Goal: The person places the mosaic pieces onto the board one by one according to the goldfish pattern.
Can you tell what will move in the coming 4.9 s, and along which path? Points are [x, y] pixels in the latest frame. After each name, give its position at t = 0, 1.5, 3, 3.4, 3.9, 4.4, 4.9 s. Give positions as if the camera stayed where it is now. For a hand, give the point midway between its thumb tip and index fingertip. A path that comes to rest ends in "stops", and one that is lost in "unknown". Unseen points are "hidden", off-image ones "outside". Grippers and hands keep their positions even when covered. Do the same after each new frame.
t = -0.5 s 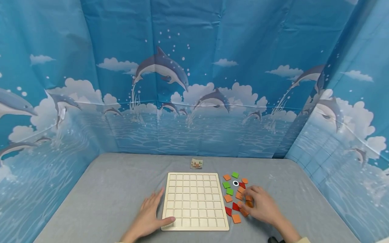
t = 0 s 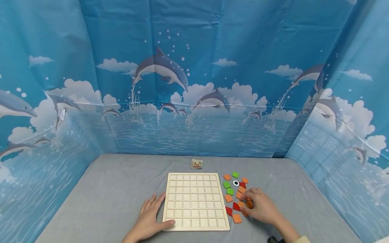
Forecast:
orange round mosaic piece: [241, 204] [241, 204] [236, 199] [231, 197] [217, 192] [206, 191] [196, 190]
right hand: [246, 206] [246, 204] [241, 199] [235, 196] [224, 192] [212, 190] [203, 191]

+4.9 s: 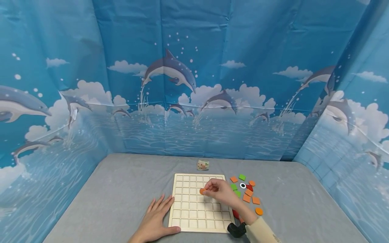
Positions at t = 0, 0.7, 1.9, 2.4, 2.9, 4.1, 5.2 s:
orange round mosaic piece: [202, 191] [187, 192] [180, 191] stops
right hand: [209, 192] [194, 192] [187, 190] [186, 190] [186, 191] [186, 191] [195, 191]

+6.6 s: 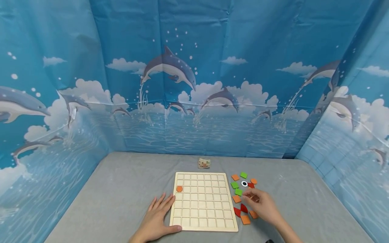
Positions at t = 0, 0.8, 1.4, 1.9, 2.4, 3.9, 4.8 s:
orange round mosaic piece: [261, 213] [261, 213] [261, 209] [261, 209] [262, 210] [247, 204] [215, 203]
right hand: [247, 197] [262, 208] [264, 209] [264, 209] [265, 210] [252, 204] [219, 203]

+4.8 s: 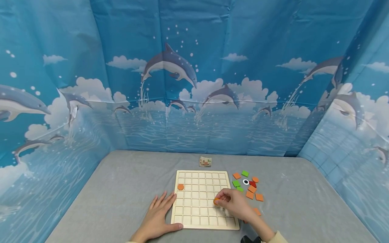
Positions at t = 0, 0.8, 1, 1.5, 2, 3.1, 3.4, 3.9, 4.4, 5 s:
orange round mosaic piece: [216, 201] [189, 201] [185, 203] [181, 203] stops
right hand: [220, 202] [196, 202] [192, 202] [188, 202] [188, 201] [185, 202] [185, 202] [185, 202] [187, 203] [200, 194]

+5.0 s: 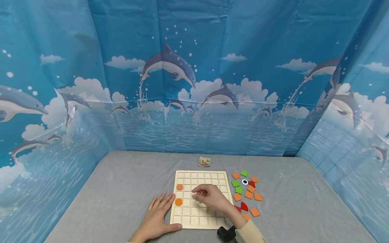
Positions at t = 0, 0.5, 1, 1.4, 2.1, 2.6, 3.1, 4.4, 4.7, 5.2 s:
orange round mosaic piece: [254, 180] [254, 180] [254, 180] [254, 180] [254, 180] [256, 182] [258, 183] [261, 188] [261, 189] [250, 191]
right hand: [199, 194] [227, 181] [248, 177] [255, 179] [260, 180] [262, 182] [264, 183] [268, 189] [269, 191] [255, 192]

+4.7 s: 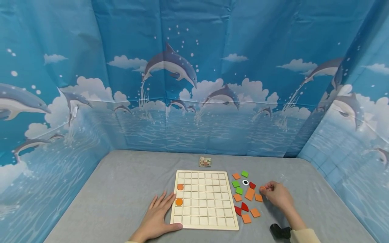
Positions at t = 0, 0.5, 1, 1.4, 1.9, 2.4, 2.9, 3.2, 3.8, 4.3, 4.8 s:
orange round mosaic piece: [262, 190] [250, 192] [232, 196] [216, 200] [195, 207] [188, 211] stops
right hand: [269, 191] [256, 192] [237, 196] [221, 199] [202, 207] [194, 209] stops

